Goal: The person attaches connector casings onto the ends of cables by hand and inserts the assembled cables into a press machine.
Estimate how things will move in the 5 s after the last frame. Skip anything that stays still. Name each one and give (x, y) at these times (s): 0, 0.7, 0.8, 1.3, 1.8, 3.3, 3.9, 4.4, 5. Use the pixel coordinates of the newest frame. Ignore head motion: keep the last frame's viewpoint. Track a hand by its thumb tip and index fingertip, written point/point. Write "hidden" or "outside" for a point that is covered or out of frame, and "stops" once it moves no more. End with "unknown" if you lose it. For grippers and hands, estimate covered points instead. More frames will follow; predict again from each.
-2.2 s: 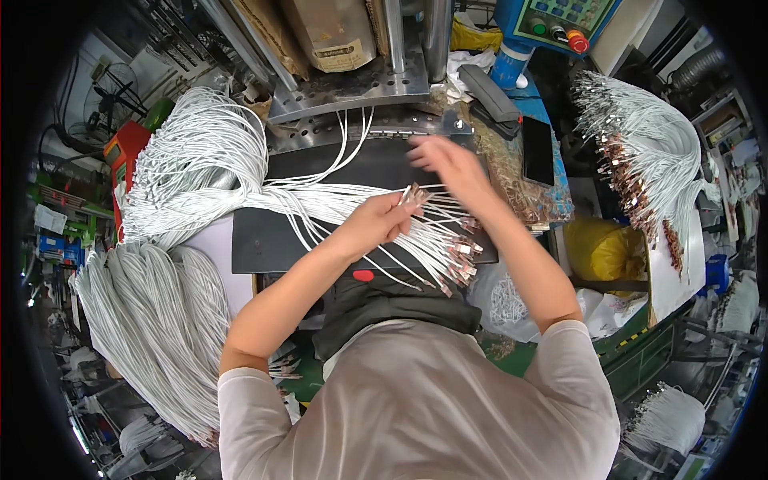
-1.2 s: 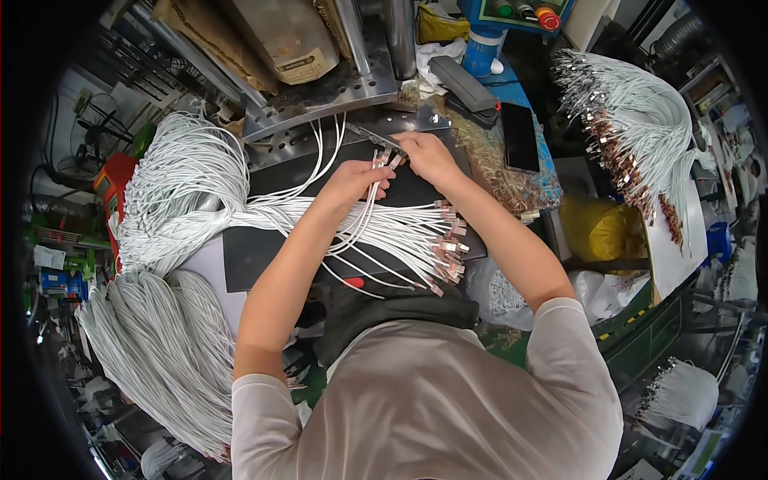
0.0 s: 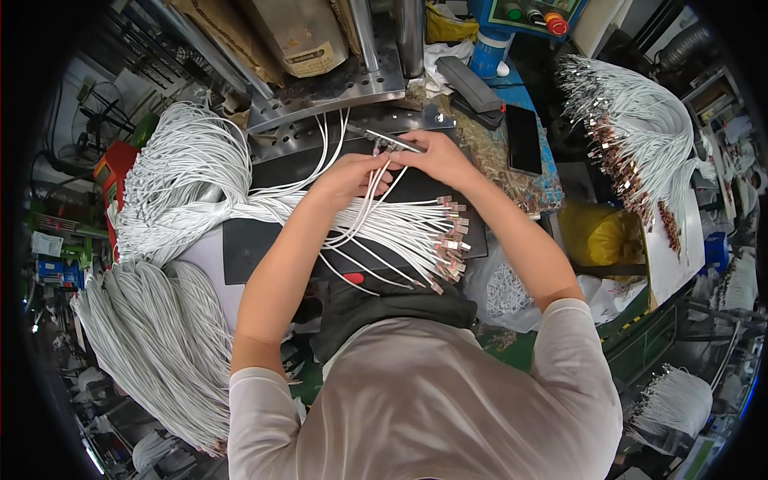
bunch of four white cables: (332, 142) (332, 142) (332, 142) (332, 142) (304, 120) hidden hidden hidden hidden
bunch of four white cables: (374, 187) (374, 187) (374, 189) (384, 199) (382, 203) (336, 110) (338, 132) (340, 127) (330, 134)
metal connector jig bar: (390, 140) (393, 136) (391, 141) (390, 154) (384, 159) hidden hidden hidden hidden
left hand: (386, 155)/(393, 169) (367, 152)/(371, 166) (365, 155)/(369, 169) (350, 149)/(349, 161) (337, 122)/(342, 135) (356, 123)/(341, 134) (329, 111)/(317, 86) (327, 110)/(318, 102) (287, 284)/(297, 289)
right hand: (397, 156)/(401, 143) (402, 154)/(408, 145) (402, 159)/(405, 150) (405, 149)/(412, 141) (359, 59)/(364, 50) (362, 60)/(366, 49) (334, 106)/(338, 76) (356, 98)/(357, 85) (455, 281)/(455, 265)

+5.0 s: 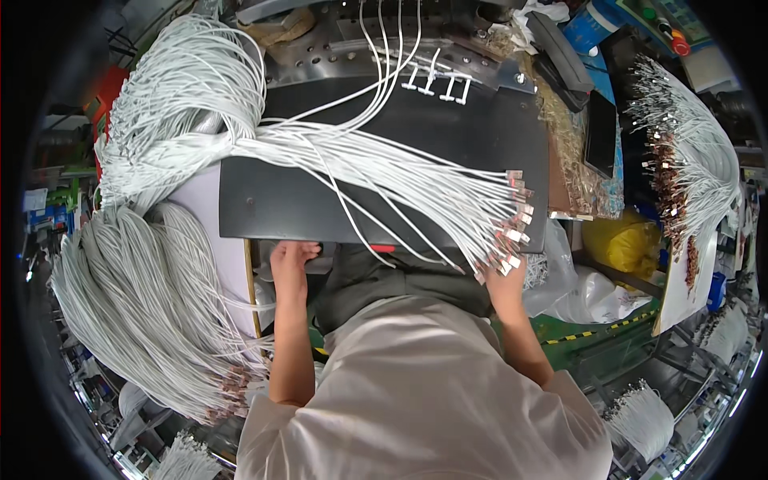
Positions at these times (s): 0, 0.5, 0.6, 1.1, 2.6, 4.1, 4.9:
clear plastic bag of scraps: (542, 270) (542, 270) (542, 270) (542, 270) (524, 252) (512, 252) (522, 250)
left hand: (293, 233)/(305, 240) (296, 240)/(304, 242) (296, 240)/(303, 242) (294, 244)/(310, 242) (306, 131)/(295, 130) (295, 133)/(286, 133) (290, 118)/(283, 122)
right hand: (485, 258)/(488, 241) (491, 266)/(495, 245) (488, 268)/(494, 247) (559, 226)/(543, 221) (538, 269)/(538, 269) (572, 234)/(567, 238) (477, 240)/(489, 228)

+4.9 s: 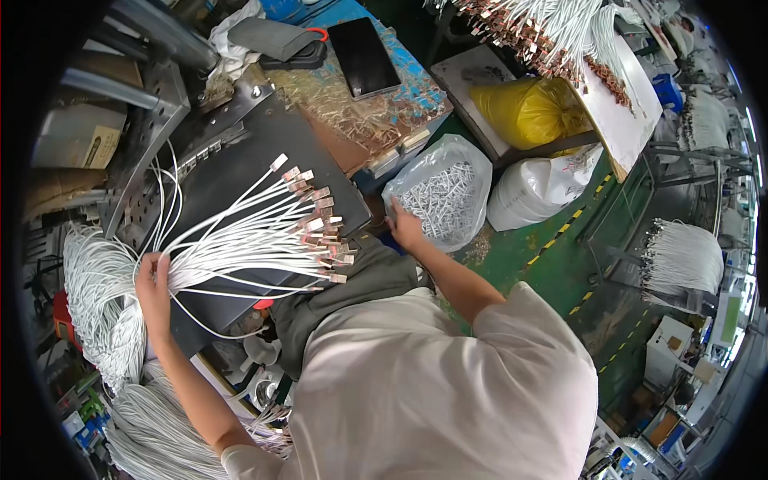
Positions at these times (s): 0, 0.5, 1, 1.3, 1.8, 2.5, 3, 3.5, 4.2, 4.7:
bunch of four white cables: hidden (218, 225) (183, 200) (174, 200) (233, 222) (210, 206) (223, 208) (221, 215) (229, 212) (231, 211)
metal connector jig bar: (206, 152) (206, 152) (206, 152) (206, 152) (206, 152) (209, 154) (214, 154) (209, 167) (223, 150) (221, 158)
clear plastic bag of scraps: (440, 194) (412, 237) stops
left hand: (161, 258)/(161, 263) (216, 217)/(216, 216) (166, 238)/(171, 242) (167, 217)/(172, 226) (237, 224)/(255, 225) (212, 177)/(225, 172) (232, 173)/(244, 179) (224, 172)/(240, 178) (218, 179)/(232, 181) (218, 191)/(230, 206)
right hand: (391, 218)/(394, 200) (253, 217)/(222, 184) (227, 160)/(222, 152) (225, 179)/(213, 169) (200, 185)/(201, 182) (242, 153)/(223, 134) (235, 144)/(238, 145) (236, 163)/(233, 154) (240, 162)/(245, 144) (239, 169)/(244, 154)

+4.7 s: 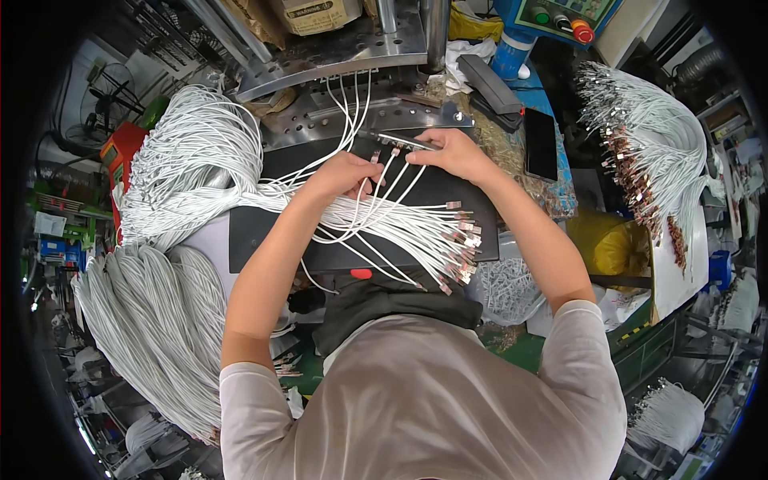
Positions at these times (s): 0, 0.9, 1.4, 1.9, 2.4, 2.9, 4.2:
bunch of four white cables: (353, 112) (353, 112) (333, 109) (245, 190) hidden hidden hidden
bunch of four white cables: (386, 186) (394, 203) (394, 203) (394, 203) (373, 175) (356, 126) (353, 129)
metal connector jig bar: hidden (348, 75) (359, 95) (369, 115) hidden hidden (392, 131)
metal connector jig bar: (402, 142) (392, 158) (392, 158) (392, 158) (374, 131) hidden hidden
white plastic molding runner: hidden hidden hidden (366, 132) (389, 146) stops
left hand: (380, 163)/(378, 182) (350, 125)/(346, 136) (363, 113)/(361, 128) (248, 182)/(249, 182) (391, 206)/(378, 204) (370, 92)/(358, 101) (283, 278)/(297, 284)
right hand: (411, 161)/(414, 151) (410, 120)/(414, 110) (379, 49)/(388, 37) (386, 112)/(396, 101) (408, 125)/(407, 118) (372, 45)/(380, 33) (479, 281)/(477, 272)

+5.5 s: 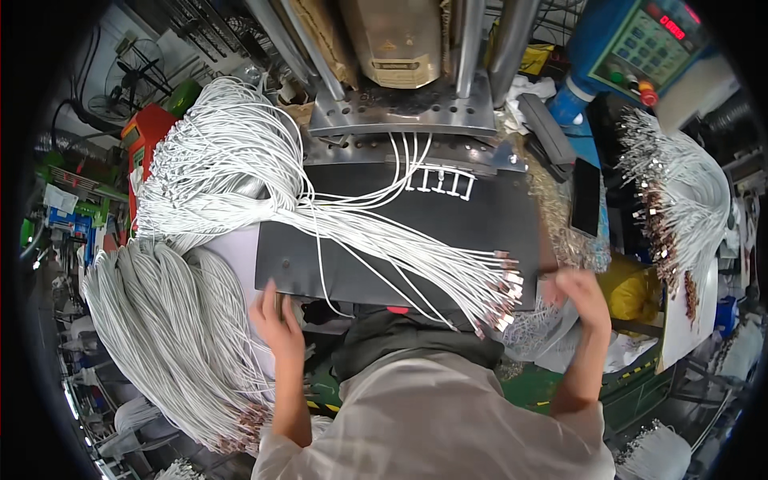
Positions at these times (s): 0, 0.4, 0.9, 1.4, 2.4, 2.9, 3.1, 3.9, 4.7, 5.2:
bunch of four white cables: hidden hidden (414, 192) (409, 206) (435, 234) (418, 199) (420, 204) (429, 214) stops
metal connector jig bar: (444, 166) (444, 166) (444, 166) (444, 166) (444, 166) (448, 163) (422, 162) (455, 164) (459, 172) (457, 170)
white plastic molding runner: (439, 181) (483, 211) hidden hidden hidden hidden hidden hidden hidden hidden
left hand: (293, 297)/(281, 279) (428, 282)/(447, 227) (375, 198)/(369, 193) (358, 203)/(355, 201) (439, 246)/(446, 260) (427, 178)/(434, 178) (432, 182)/(433, 188) (450, 200)/(450, 204) (443, 193)/(447, 198) (444, 194)/(449, 202)
right hand: (548, 278)/(538, 288) (510, 203)/(504, 200) (553, 292)/(564, 281) (451, 210)/(445, 190) (466, 180)/(465, 167) (470, 186)/(464, 166) (460, 189)/(454, 166) (479, 173)/(462, 167) (463, 191)/(465, 178) (465, 194)/(466, 183)

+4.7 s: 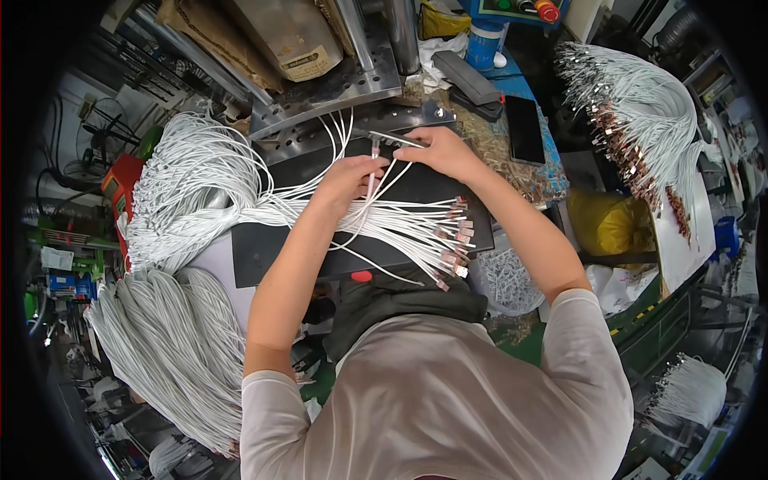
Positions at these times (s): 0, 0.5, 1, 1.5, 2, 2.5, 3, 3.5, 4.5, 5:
bunch of four white cables: (340, 136) (340, 136) (340, 136) (340, 136) (327, 132) (166, 186) hidden hidden hidden hidden
bunch of four white cables: (376, 186) (376, 187) (379, 190) (390, 202) (392, 207) (392, 207) (389, 201) (333, 126) (342, 127) (334, 122)
metal connector jig bar: (394, 139) (392, 138) (395, 143) (391, 158) (395, 165) (395, 165) (391, 162) hidden hidden hidden
left hand: (381, 161)/(389, 165) (383, 162)/(391, 169) (373, 165)/(375, 175) (365, 159)/(356, 172) (343, 127)/(351, 138) (158, 181)/(177, 186) (392, 218)/(390, 205) (354, 142)/(341, 151) (333, 100)/(319, 82) (323, 132)/(324, 125)
right hand: (400, 154)/(403, 144) (402, 157)/(405, 149) (404, 162)/(409, 152) (410, 155)/(417, 146) (369, 65)/(376, 59) (352, 66)/(361, 59) (428, 167)/(424, 150) (362, 73)/(366, 60) (336, 98)/(338, 78) (371, 144)/(362, 117)

